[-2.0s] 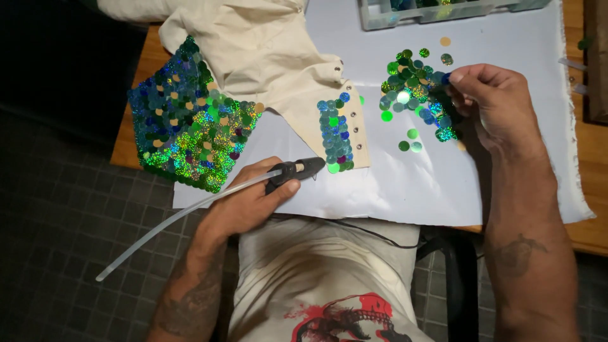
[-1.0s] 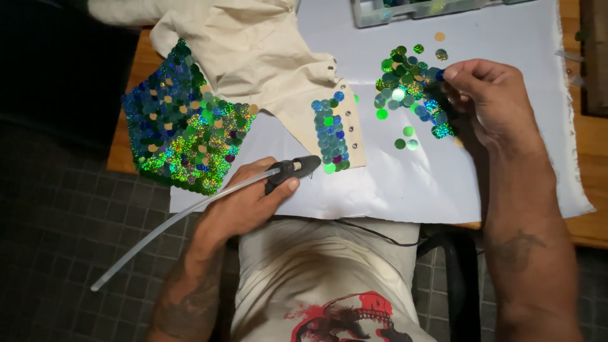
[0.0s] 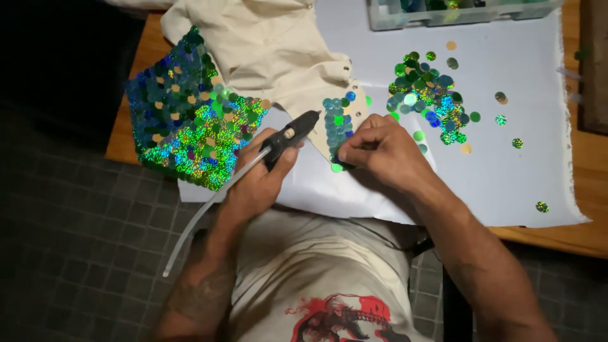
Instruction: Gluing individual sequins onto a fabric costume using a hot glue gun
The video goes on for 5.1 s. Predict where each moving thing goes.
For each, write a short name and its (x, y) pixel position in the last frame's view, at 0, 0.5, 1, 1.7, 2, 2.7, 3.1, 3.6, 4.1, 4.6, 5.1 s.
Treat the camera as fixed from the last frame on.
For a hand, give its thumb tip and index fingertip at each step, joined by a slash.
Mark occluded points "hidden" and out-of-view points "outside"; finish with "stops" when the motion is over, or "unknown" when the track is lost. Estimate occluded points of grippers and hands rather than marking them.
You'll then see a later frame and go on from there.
black hot glue gun: (290, 136) (285, 134) (284, 133) (281, 128) (282, 128) (284, 129) (284, 130) (283, 130) (289, 138) (300, 139) (285, 159)
left hand: (293, 148)/(300, 145) (288, 146)/(295, 142) (287, 142)/(294, 141) (284, 148)/(293, 148) (286, 145)/(294, 144) (286, 142)/(296, 141) (287, 141)/(297, 142) (284, 146)/(294, 146) (290, 154)/(302, 147) (302, 148)/(305, 152) (287, 171)/(297, 166)
right hand: (340, 157)/(341, 153) (324, 159)/(327, 154) (326, 159)/(331, 148) (352, 146)/(346, 141) (342, 166)/(331, 156) (350, 164)/(337, 156) (343, 169)/(333, 163) (353, 170)/(352, 156) (415, 168)/(417, 172) (416, 152)/(431, 147) (400, 167)/(401, 150)

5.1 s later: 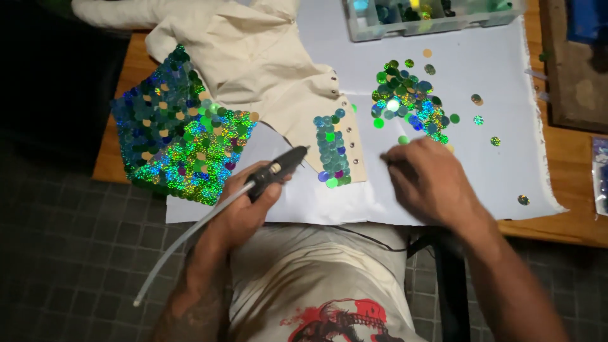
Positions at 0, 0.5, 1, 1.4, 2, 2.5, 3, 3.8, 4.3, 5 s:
black hot glue gun: (276, 171) (288, 180) (291, 178) (291, 179) (294, 178) (292, 181) (273, 156) stops
left hand: (279, 183)/(289, 177) (287, 193)/(287, 192) (292, 190)/(289, 184) (295, 189)/(280, 194) (298, 189)/(280, 193) (300, 196)/(284, 200) (277, 166)/(279, 170) (274, 165)/(277, 169) (273, 163)/(283, 162) (276, 162)/(283, 161)
right hand: (388, 172)/(387, 156) (401, 229)/(379, 216) (388, 221)/(390, 199) (400, 215)/(404, 193) (408, 213)/(414, 190) (397, 199)/(403, 170) (330, 167)/(325, 129) (323, 165)/(316, 122) (339, 188)/(333, 176) (340, 190)/(326, 173)

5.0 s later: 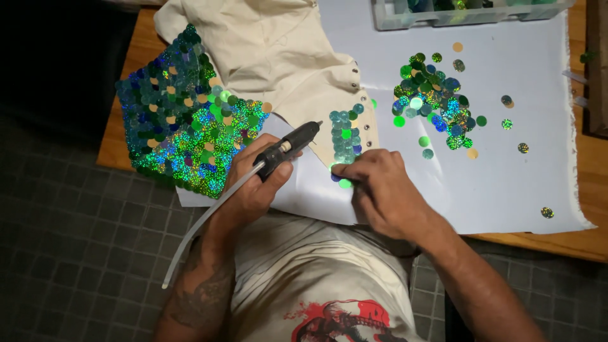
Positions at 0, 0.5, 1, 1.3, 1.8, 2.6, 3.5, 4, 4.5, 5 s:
black hot glue gun: (287, 149) (285, 148) (304, 146) (305, 140) (278, 153) (297, 130) (302, 142) (330, 155) (333, 155) (318, 150)
left hand: (291, 161)/(298, 159) (289, 159)/(297, 156) (310, 161)/(320, 134) (307, 152)/(315, 135) (287, 168)/(301, 163) (302, 147)/(317, 141) (311, 158)/(317, 152) (338, 170)/(341, 149) (341, 171)/(340, 168) (323, 168)/(329, 155)
right hand: (355, 191)/(342, 173) (356, 192)/(347, 164) (357, 203)/(352, 164) (370, 237)/(362, 217) (419, 216)/(422, 212) (390, 114)/(390, 113) (361, 174)/(358, 169) (364, 177)/(361, 173) (352, 179)/(350, 164) (440, 158)/(435, 166)

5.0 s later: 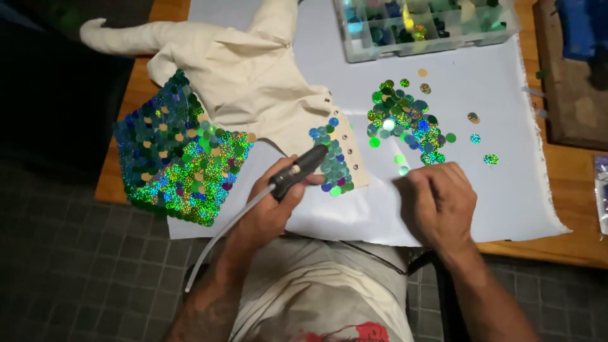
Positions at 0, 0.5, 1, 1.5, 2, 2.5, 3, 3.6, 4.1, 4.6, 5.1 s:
black hot glue gun: (297, 171) (278, 166) (288, 182) (294, 182) (298, 180) (298, 181) (295, 188) (267, 179) stops
teal sequin: hidden (381, 130) (350, 142) (354, 130) (354, 130) (352, 135) (348, 140) (319, 173) stops
left hand: (301, 187)/(309, 175) (281, 180)/(301, 178) (293, 192)/(290, 190) (299, 190)/(283, 203) (304, 189)/(284, 199) (305, 186)/(284, 198) (307, 190)/(284, 209) (270, 192)/(280, 191) (266, 190)/(280, 189) (265, 191)/(280, 188) (267, 188)/(273, 194)
right hand: (412, 172)/(409, 180) (384, 139)/(384, 131) (355, 141)/(357, 139) (357, 129)/(359, 126) (358, 130)/(360, 126) (355, 135)/(357, 131) (352, 139)/(353, 136) (321, 172)/(323, 168) (316, 172)/(320, 168) (314, 173)/(320, 167) (416, 99)/(403, 97)

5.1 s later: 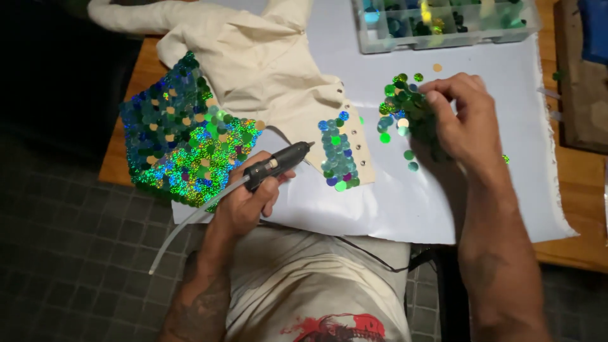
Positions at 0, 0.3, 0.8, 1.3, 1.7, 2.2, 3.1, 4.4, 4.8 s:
black hot glue gun: (276, 165) (278, 165) (279, 165) (277, 165) (284, 170) (288, 172) (286, 172) (287, 172) (293, 186)
dark green sequin: hidden hidden hidden hidden hidden hidden hidden (388, 127) (358, 138)
left hand: (277, 177)/(283, 184) (281, 179)/(295, 177) (280, 178)/(295, 178) (280, 178)/(296, 177) (287, 182)/(296, 182) (289, 182)/(297, 186) (288, 184)/(296, 188) (286, 183)/(295, 186) (298, 197)/(287, 201)
right hand: (432, 93)/(420, 91) (395, 124)/(393, 115) (392, 125)/(397, 119) (401, 123)/(398, 108) (402, 127)/(403, 118) (418, 102)/(412, 108) (397, 111)/(423, 129) (396, 124)/(399, 126) (367, 137)/(372, 141)

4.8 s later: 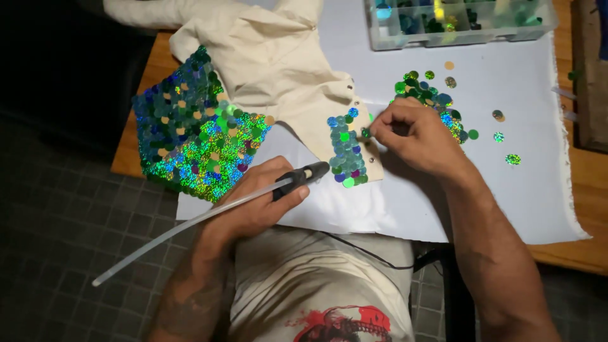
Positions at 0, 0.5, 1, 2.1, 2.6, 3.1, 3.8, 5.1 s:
black hot glue gun: (300, 178) (304, 173) (305, 172) (279, 161) stops
dark green sequin: (366, 132) (371, 134) (371, 137) (329, 167) (324, 169) (329, 171) stops
left hand: (305, 189)/(294, 193) (308, 182)/(289, 188) (305, 181)/(287, 189) (280, 173)/(288, 172) (274, 173)/(283, 175) stops
right hand: (375, 131)/(380, 135) (379, 134)/(385, 137) (376, 136)/(384, 139) (329, 163)/(337, 166) (327, 168)/(333, 165) (348, 143)/(340, 147) (344, 169)/(332, 168) (361, 162)/(352, 153)

